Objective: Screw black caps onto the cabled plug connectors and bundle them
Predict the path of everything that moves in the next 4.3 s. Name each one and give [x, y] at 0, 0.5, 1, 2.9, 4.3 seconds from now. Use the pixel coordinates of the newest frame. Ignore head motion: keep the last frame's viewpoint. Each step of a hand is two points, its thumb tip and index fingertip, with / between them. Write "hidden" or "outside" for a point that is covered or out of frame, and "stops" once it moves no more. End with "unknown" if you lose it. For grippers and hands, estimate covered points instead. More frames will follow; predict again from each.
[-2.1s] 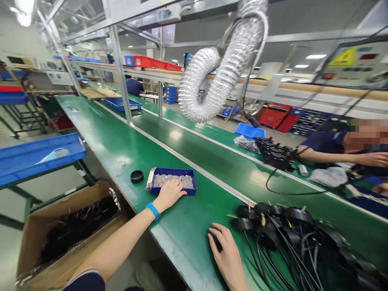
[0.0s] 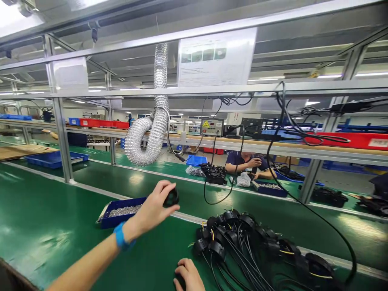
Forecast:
round black cap: [171, 197] [200, 131] [192, 133] hidden [193, 133]
tied bundle of black cabled connectors: [249, 251] [249, 251] [249, 251] [249, 251] outside
left hand: [176, 206]/[177, 186] [203, 132]/[202, 126] [203, 143]/[204, 139] outside outside

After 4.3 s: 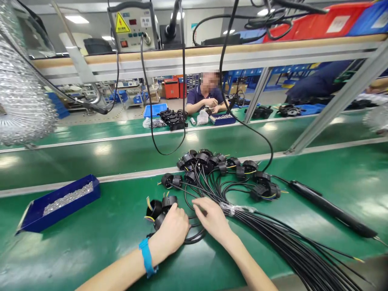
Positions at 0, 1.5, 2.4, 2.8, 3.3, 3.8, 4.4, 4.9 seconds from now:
tied bundle of black cabled connectors: [221, 202] [219, 207] [220, 210] [215, 209] [216, 208] [215, 206] [213, 205] [210, 205]
left hand: [189, 221]/[183, 220] [200, 192]/[194, 194] [204, 186]/[201, 186] [207, 180]/[205, 182] [215, 184]/[215, 182] [224, 187]/[225, 188] [222, 191]/[229, 190] unknown

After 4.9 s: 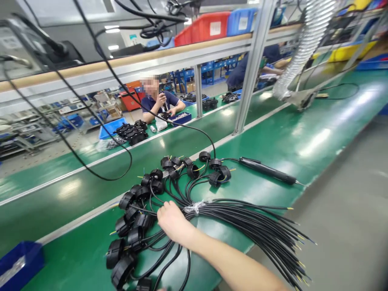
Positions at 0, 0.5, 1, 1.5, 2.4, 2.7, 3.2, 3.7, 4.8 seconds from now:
tied bundle of black cabled connectors: [185, 206] [183, 206] [189, 191] [194, 177] hidden hidden hidden hidden hidden
right hand: [161, 222]/[162, 217] [160, 277]/[156, 240] [163, 223]/[158, 208] [161, 192]/[163, 182] outside outside outside outside unknown

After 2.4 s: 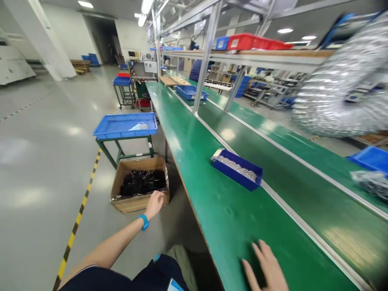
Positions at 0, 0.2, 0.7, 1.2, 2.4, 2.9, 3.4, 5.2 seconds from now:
open cardboard box: [141, 184] [140, 183] [141, 181] [143, 192] [148, 208] stops
tied bundle of black cabled connectors: hidden hidden hidden hidden hidden [147, 198] [129, 201] hidden
left hand: [162, 199]/[165, 198] [152, 202]/[151, 198] [152, 199]/[150, 197] [157, 221]/[154, 219] unknown
right hand: [231, 258]/[237, 237] [194, 226]/[203, 205] [196, 217]/[202, 197] [196, 216]/[202, 197] unknown

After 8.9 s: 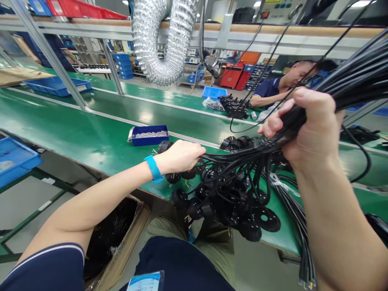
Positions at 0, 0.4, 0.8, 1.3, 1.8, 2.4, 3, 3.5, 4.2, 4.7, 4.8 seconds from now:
tied bundle of black cabled connectors: [258, 158] [263, 159] [259, 159] [252, 156] [253, 158] [247, 157] [239, 155] [241, 151] stops
left hand: [197, 157]/[197, 159] [202, 162]/[204, 160] [206, 175]/[205, 171] [201, 172]/[212, 160] [203, 166]/[207, 166] [201, 163]/[205, 162] [215, 231]/[219, 220] [201, 207]/[209, 201] [218, 211]/[206, 203] [234, 224]/[237, 211] [229, 217]/[226, 201]
right hand: [292, 97]/[289, 111] [299, 89]/[289, 110] [289, 95]/[281, 113] [284, 97]/[279, 110] [314, 94]/[295, 114] [282, 100]/[277, 114] [272, 78]/[260, 108] [285, 73]/[261, 111] [287, 76]/[260, 110] [270, 86]/[256, 112] [273, 86]/[257, 111]

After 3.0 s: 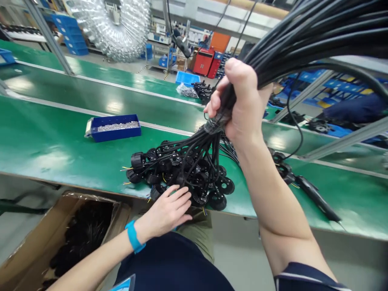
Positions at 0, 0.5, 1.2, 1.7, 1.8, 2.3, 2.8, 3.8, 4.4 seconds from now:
left hand: [190, 215]/[192, 205] [175, 196]/[184, 188] [192, 196]/[181, 190] [206, 205]/[208, 193] [202, 199]/[199, 186] [188, 179]/[190, 165] [218, 139]/[205, 139] [184, 200]/[160, 197] outside
right hand: [231, 52]/[221, 90] [243, 45]/[222, 93] [245, 50]/[221, 92] [229, 63]/[219, 95] [232, 62]/[219, 94] [226, 53]/[210, 93] [201, 73]/[216, 114] unknown

